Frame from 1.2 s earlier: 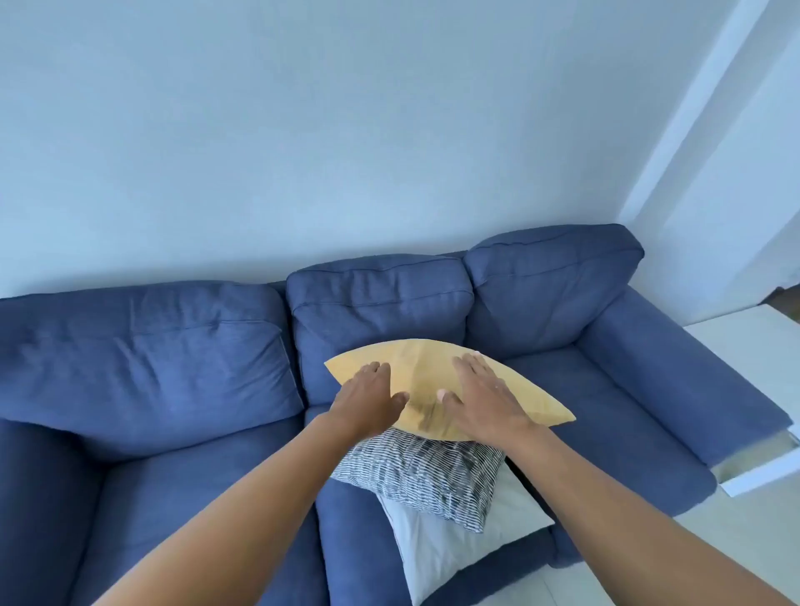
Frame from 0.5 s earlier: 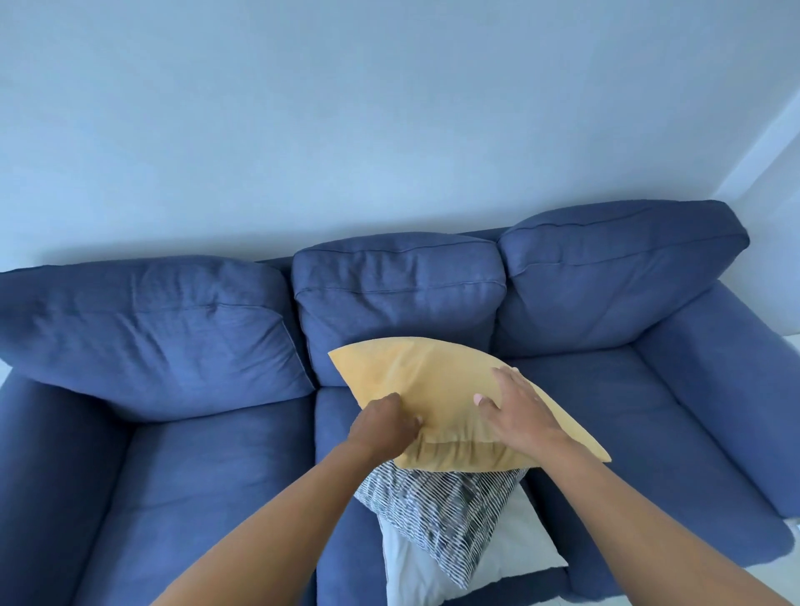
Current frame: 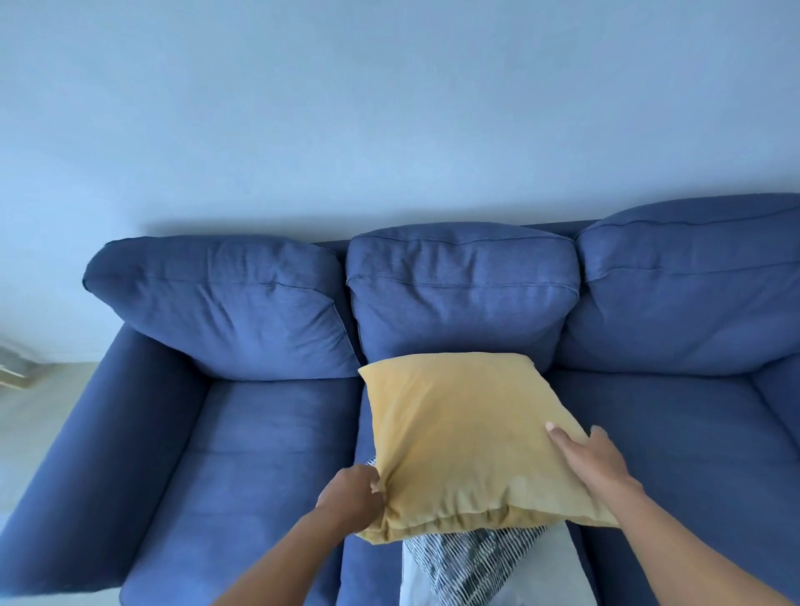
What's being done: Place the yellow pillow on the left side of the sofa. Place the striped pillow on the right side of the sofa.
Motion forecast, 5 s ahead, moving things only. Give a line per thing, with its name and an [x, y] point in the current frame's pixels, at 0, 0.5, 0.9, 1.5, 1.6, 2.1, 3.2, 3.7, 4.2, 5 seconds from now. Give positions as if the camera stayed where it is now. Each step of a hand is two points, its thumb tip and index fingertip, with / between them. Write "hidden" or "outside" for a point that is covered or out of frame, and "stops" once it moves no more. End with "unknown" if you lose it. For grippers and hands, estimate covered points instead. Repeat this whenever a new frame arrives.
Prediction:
yellow pillow: [469, 444] [450, 441] [371, 444] [243, 443] [249, 438] [255, 448] [231, 446] stops
black and white striped pillow: [469, 556] [469, 556] [469, 556] [469, 556] [469, 556] [469, 556] [469, 556] [469, 556] [452, 494] [558, 492]
left hand: [374, 494]/[380, 493] [372, 477]/[373, 473] [235, 506]/[244, 504] [75, 478]/[85, 469] [84, 488]/[101, 475] [138, 498]/[157, 475] [375, 501]/[375, 481] [389, 498]/[385, 499] [419, 511]/[412, 529] [498, 505]/[507, 484]
right hand: [547, 424]/[589, 432] [506, 409]/[522, 440] [388, 416]/[410, 445] [244, 436]/[246, 459] [242, 454]/[246, 463] [199, 487]/[233, 472] [486, 520]/[503, 505] [492, 489]/[508, 475] [505, 468]/[539, 472] [678, 510]/[676, 497]

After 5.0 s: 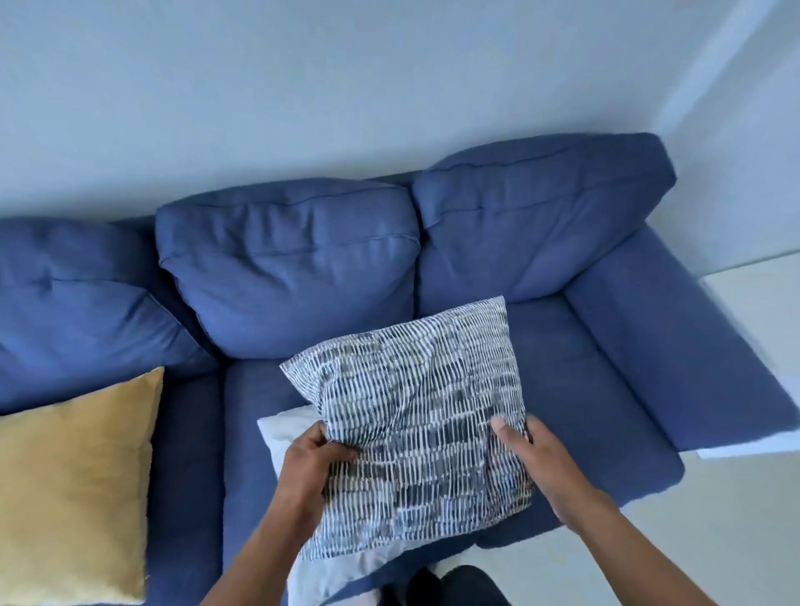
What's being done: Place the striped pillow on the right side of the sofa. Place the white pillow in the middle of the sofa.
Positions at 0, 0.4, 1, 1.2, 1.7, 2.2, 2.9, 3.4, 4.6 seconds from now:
black and white striped pillow: [412, 431] [470, 424] [537, 339] [537, 307] [525, 287] stops
white pillow: [328, 560] [328, 560] [328, 560] [328, 560] [328, 560] [328, 560] [328, 560] [328, 560] [347, 423]
left hand: [350, 464]/[356, 441] [386, 448]/[401, 411] [518, 353]/[510, 338] [522, 322]/[514, 307] [518, 307]/[496, 289] [516, 312]/[483, 304] [365, 484]/[341, 478] [281, 531]/[264, 525] [271, 444]/[279, 425]
right hand: [496, 418]/[503, 406] [553, 424]/[549, 406] [616, 333]/[616, 317] [610, 301]/[612, 285] [573, 297]/[579, 285] [567, 295]/[566, 284] [487, 422]/[487, 401] [417, 473]/[429, 456] [418, 397]/[407, 389]

